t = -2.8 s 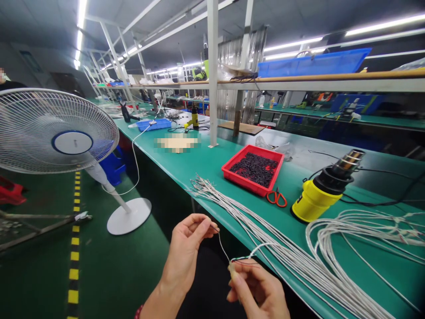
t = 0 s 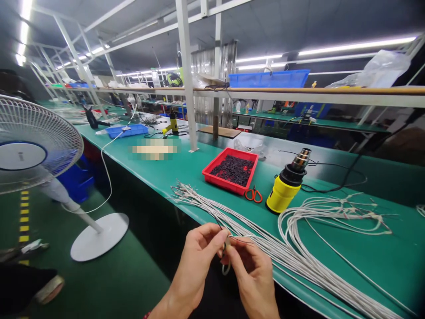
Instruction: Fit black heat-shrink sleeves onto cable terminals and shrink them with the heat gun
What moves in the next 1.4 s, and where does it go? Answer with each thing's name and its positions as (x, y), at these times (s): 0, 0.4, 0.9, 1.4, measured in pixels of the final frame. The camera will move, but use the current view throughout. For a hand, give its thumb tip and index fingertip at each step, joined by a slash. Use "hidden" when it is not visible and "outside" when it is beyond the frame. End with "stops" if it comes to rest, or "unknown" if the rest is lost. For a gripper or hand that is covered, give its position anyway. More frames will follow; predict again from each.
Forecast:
left hand: (229, 231)/(230, 238) (228, 230)/(227, 242) (218, 228)/(221, 224) (230, 236)/(240, 239)
right hand: (228, 246)/(225, 243) (227, 247)/(224, 245) (228, 245)/(223, 247) (227, 247)/(223, 253)

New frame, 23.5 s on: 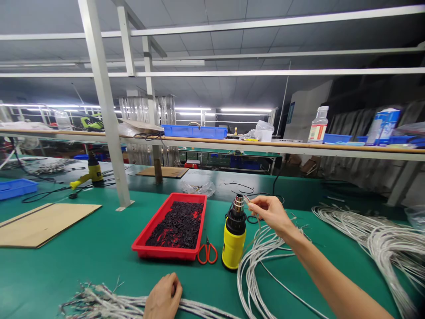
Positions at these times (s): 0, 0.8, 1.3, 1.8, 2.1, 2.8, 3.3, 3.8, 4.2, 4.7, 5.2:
white cable with terminal end: (252, 206) (259, 210) (261, 210) (257, 209) (254, 207) (258, 209) (263, 209) (257, 202) (260, 200) (253, 199) (260, 200)
right hand: (247, 204)/(248, 209) (253, 207)/(256, 213) (257, 208)/(258, 213) (253, 207)/(254, 212) (249, 204)/(250, 210) (254, 207)/(256, 212) (259, 207)/(261, 213) (253, 200)/(255, 209) (258, 198)/(266, 210) (252, 196)/(261, 206) (259, 198)/(266, 210)

